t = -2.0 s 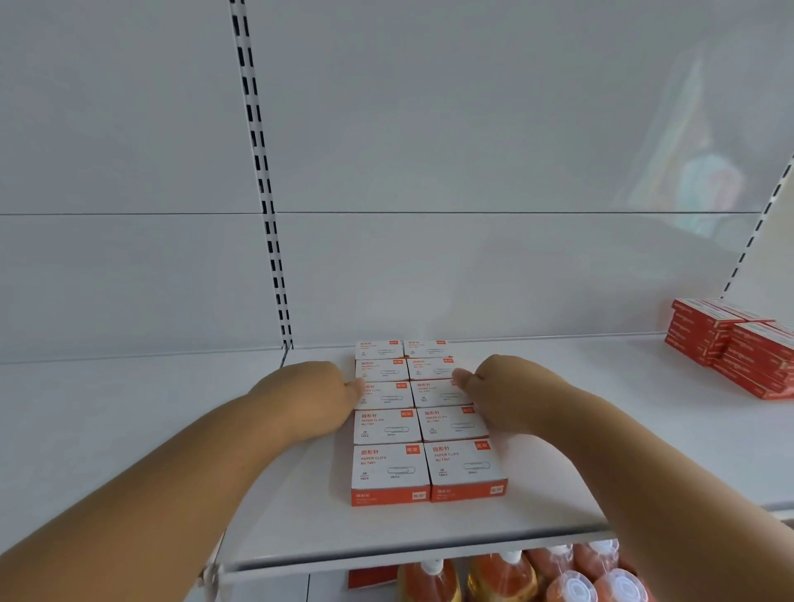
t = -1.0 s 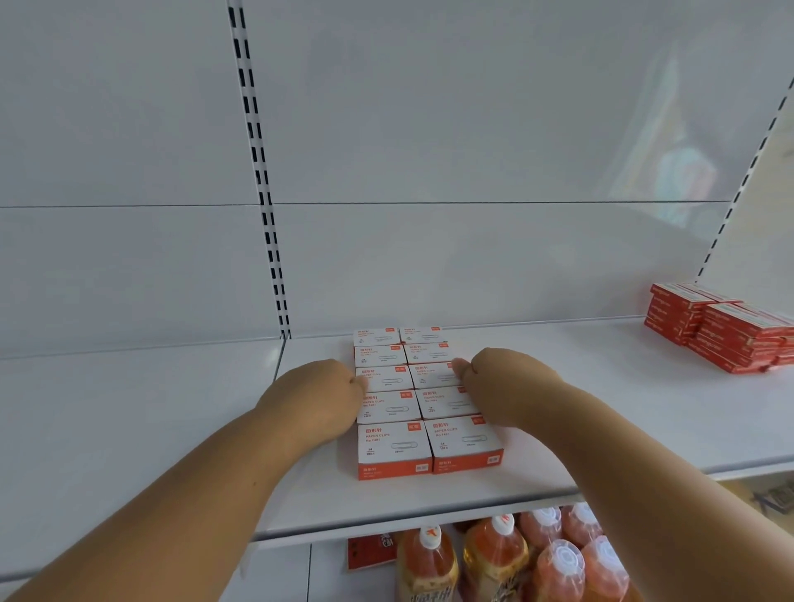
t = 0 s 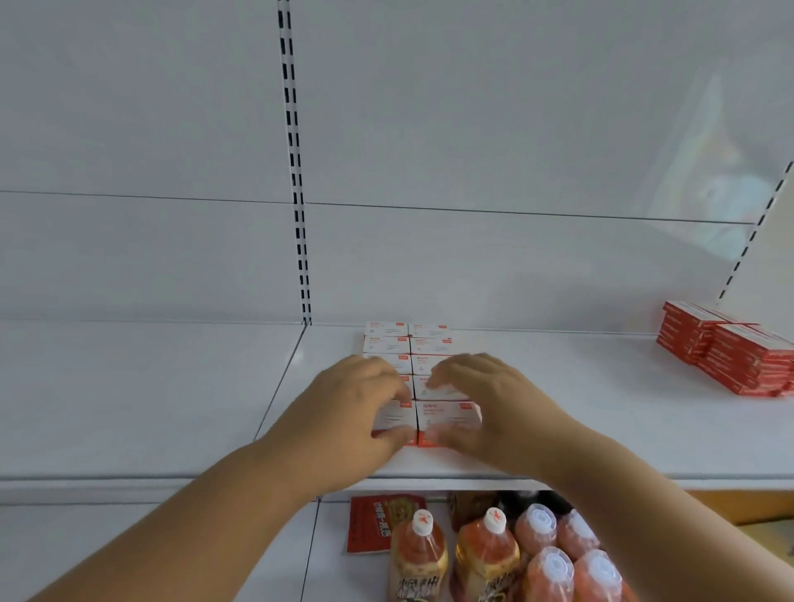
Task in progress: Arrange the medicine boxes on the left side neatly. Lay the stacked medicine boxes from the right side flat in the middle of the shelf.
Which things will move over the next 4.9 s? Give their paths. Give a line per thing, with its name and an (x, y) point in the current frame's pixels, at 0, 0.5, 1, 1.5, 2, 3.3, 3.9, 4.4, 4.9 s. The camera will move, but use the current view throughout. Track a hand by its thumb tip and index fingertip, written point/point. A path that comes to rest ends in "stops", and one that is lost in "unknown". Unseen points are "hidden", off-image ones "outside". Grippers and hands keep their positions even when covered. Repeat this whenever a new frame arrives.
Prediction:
small red and white box: (749, 340) (749, 340) (749, 340) (749, 340) (750, 332) (612, 429) (615, 431) (629, 430) (632, 431)
small red and white box: (775, 339) (775, 339) (775, 339) (775, 339) (783, 335) (669, 432) (669, 434) (672, 434) (688, 434)
left hand: (416, 424)/(414, 392) (420, 399)/(419, 385) (600, 380)/(594, 370) (787, 351)/(766, 357) (762, 346)/(759, 355) (626, 436)/(610, 403) (630, 439)/(616, 406) (667, 444)/(621, 401) (776, 382)/(744, 369)
right hand: (426, 429)/(423, 386) (438, 391)/(437, 363) (637, 352)/(636, 339) (778, 334)/(784, 325) outside (680, 441)/(649, 408) (677, 435)/(645, 403) (674, 434)/(643, 401) outside

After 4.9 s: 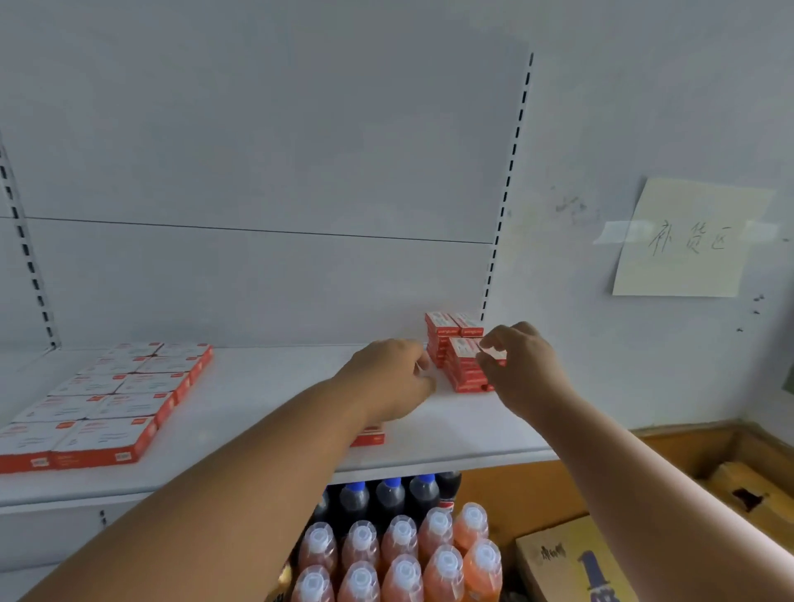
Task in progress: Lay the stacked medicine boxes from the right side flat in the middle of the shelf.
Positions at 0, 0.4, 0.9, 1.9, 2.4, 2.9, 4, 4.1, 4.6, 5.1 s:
small red and white box: (464, 349) (466, 350) (383, 337) (306, 406) (303, 407) stops
small red and white box: (493, 351) (493, 347) (444, 329) (350, 404) stops
small red and white box: hidden hidden hidden (465, 359) (465, 359) (465, 359) (465, 359) (466, 359) (410, 342) (296, 383)
small red and white box: hidden hidden hidden (490, 357) (490, 357) (490, 357) (490, 357) (494, 354) (476, 335) (349, 377)
left hand: (437, 375)/(430, 365) (466, 349)/(452, 362) (361, 333)/(377, 325) (325, 425)/(326, 383) (328, 438)/(327, 390) (329, 437)/(328, 388) (475, 353)/(456, 364) (475, 354)/(458, 371) (392, 340)/(400, 339) (273, 372)/(291, 375)
right hand: (482, 353)/(481, 342) (500, 352)/(501, 334) (436, 351)/(438, 308) (342, 434)/(345, 394) (341, 438)/(339, 402) (344, 433)/(342, 400) (492, 356)/(497, 353) (494, 360)/(497, 345) (461, 347)/(463, 311) (351, 366)/(356, 363)

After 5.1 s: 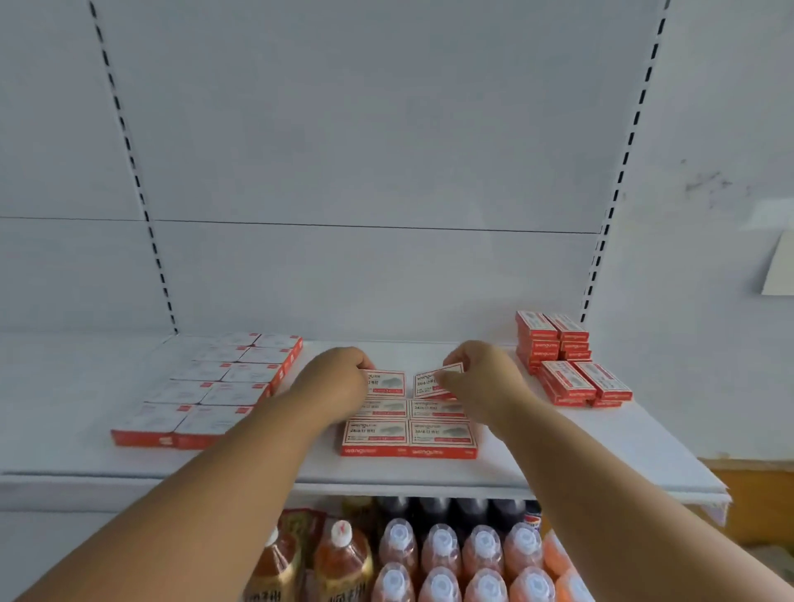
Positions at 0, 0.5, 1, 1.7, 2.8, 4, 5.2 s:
small red and white box: (566, 379) (566, 379) (566, 379) (574, 376) (404, 334) (375, 365) (389, 372)
small red and white box: (603, 379) (603, 379) (603, 379) (602, 373) (474, 347) (442, 363) (430, 372)
left hand: (360, 370)/(378, 375) (371, 376)/(377, 374) (371, 374)/(368, 363) (573, 369)/(555, 375) (403, 340)/(393, 314) (362, 359)/(359, 352) (363, 360)/(348, 362)
right hand: (439, 369)/(444, 366) (437, 375)/(437, 381) (446, 368)/(449, 377) (595, 375)/(601, 363) (464, 348)/(477, 332) (446, 353)/(449, 361) (456, 361)/(459, 366)

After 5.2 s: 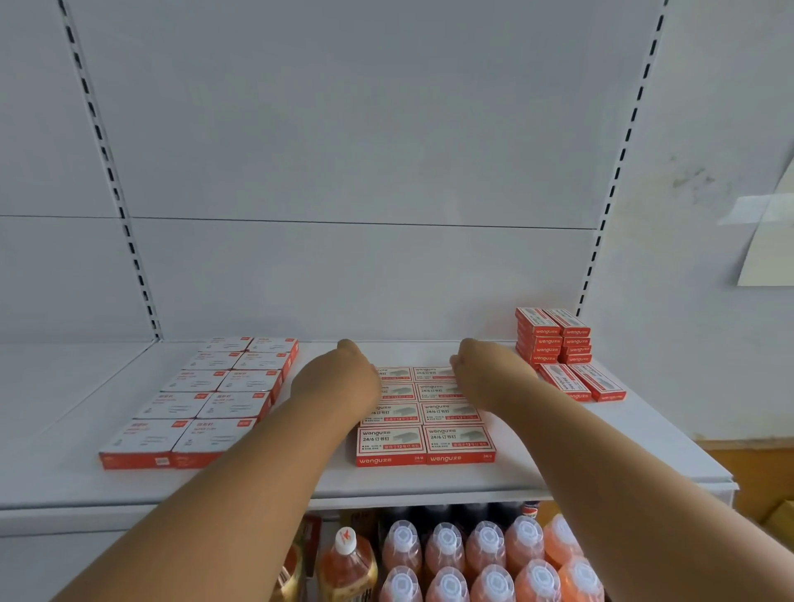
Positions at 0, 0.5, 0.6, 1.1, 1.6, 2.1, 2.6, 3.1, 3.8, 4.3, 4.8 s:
small red and white box: (563, 381) (563, 381) (563, 381) (563, 381) (563, 381) (563, 381) (559, 369) (416, 334) (390, 360) (397, 359) (398, 359)
small red and white box: (597, 381) (597, 381) (597, 381) (597, 381) (597, 381) (597, 381) (595, 376) (486, 337) (427, 358) stops
left hand: (366, 362)/(351, 365) (368, 403)/(359, 409) (368, 405)/(359, 412) (421, 439)/(421, 390) (429, 427)/(430, 399) (572, 378)/(557, 375) (551, 378)/(554, 354) (393, 334)/(413, 317) (360, 354)/(366, 355) (368, 355)/(364, 351) (373, 354)/(364, 351)
right hand: (461, 360)/(463, 365) (461, 390)/(488, 422) (463, 388)/(485, 423) (438, 438)/(435, 397) (448, 428)/(441, 390) (592, 379)/(592, 362) (607, 388)/(590, 377) (500, 338)/(495, 330) (442, 349)/(445, 355) (448, 349)/(455, 360) (447, 353)/(454, 361)

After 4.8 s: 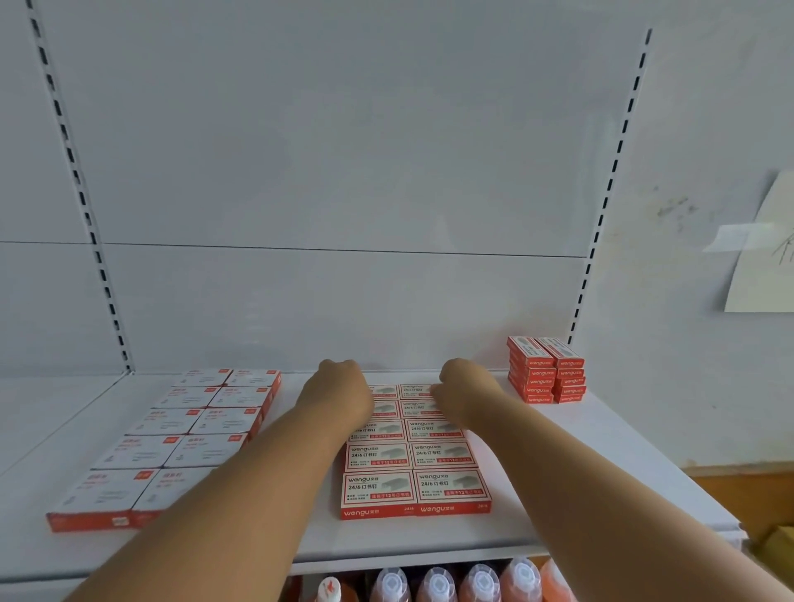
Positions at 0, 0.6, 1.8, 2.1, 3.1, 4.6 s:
small red and white box: (530, 350) (530, 350) (503, 323) (408, 411) (384, 481) (378, 484)
small red and white box: (562, 351) (562, 351) (538, 318) (471, 401) (448, 467) hidden
left hand: (361, 388)/(352, 384) (378, 374)/(367, 365) (487, 324)/(492, 310) (384, 398)/(406, 394) (373, 493)/(394, 447) (542, 372)/(533, 372)
right hand: (438, 386)/(445, 394) (460, 366)/(461, 371) (550, 320)/(547, 306) (489, 394)/(473, 392) (453, 491)/(444, 448) (579, 369)/(563, 354)

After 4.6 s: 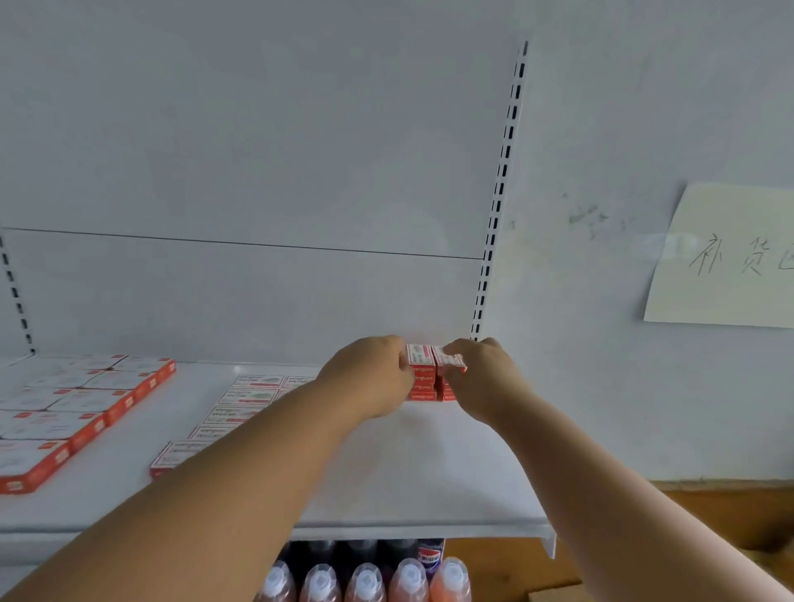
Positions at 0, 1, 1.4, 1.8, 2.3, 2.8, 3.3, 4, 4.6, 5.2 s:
small red and white box: (421, 356) (390, 334) (257, 366) (233, 369) (222, 421) (233, 422) stops
small red and white box: (449, 360) (442, 337) (335, 362) (289, 361) (300, 414) (278, 424) stops
small red and white box: hidden (419, 364) (419, 364) (419, 364) (419, 364) (419, 364) (419, 364) (418, 364) (405, 349) (316, 335)
small red and white box: hidden hidden (442, 366) (442, 366) (442, 366) (442, 366) (442, 366) (444, 365) (456, 350) (395, 330)
left hand: (404, 364)/(401, 365) (373, 337)/(376, 332) (231, 356)/(244, 356) (203, 359)/(218, 361) (198, 403)/(214, 409) (210, 400)/(229, 400) (222, 404)/(225, 410) (394, 367)/(396, 369) (403, 359)/(412, 348) (297, 335)/(307, 328)
right hand: (451, 364)/(444, 350) (442, 352)/(450, 308) (316, 370)/(338, 353) (262, 373)/(306, 346) (311, 400)/(319, 395) (298, 399)/(319, 424) (313, 413)/(321, 417) (450, 363)/(461, 356) (473, 359)/(472, 352) (379, 341)/(392, 306)

